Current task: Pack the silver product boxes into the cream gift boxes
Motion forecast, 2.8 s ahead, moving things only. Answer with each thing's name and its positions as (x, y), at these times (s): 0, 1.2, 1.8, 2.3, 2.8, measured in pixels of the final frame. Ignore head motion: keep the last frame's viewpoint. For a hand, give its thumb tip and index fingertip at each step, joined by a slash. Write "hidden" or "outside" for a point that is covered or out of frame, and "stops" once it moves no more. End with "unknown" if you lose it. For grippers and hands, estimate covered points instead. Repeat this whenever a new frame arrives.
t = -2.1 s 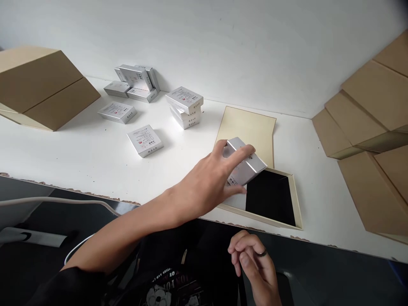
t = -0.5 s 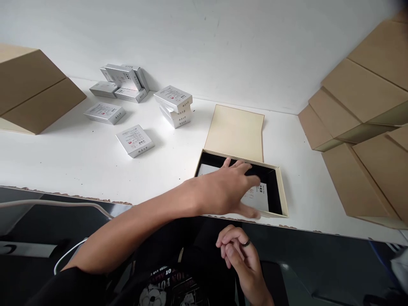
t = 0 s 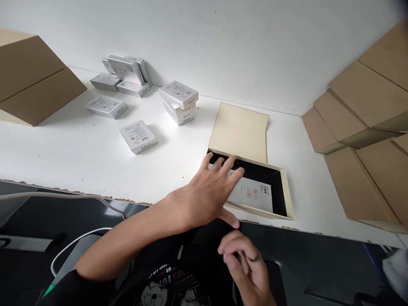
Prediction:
silver product box: (138, 136) (138, 136) (136, 137) (140, 141) (131, 147)
left hand: (234, 223)/(240, 171) (237, 196)/(234, 169) (153, 151)/(137, 136) (153, 150)/(135, 124) (138, 161)/(120, 146)
right hand: (236, 258)/(231, 258) (256, 222)/(246, 190) (222, 254)/(217, 238) (224, 252)/(218, 241) (220, 253)/(216, 242)

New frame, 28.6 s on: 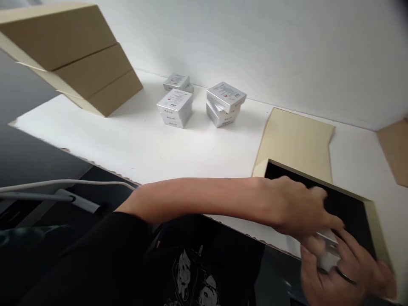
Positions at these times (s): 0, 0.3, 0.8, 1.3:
silver product box: (326, 241) (314, 231) (295, 216) (280, 204)
left hand: (331, 251)/(342, 231) (309, 221)/(305, 204) (303, 251)/(306, 217) (194, 117)/(178, 91)

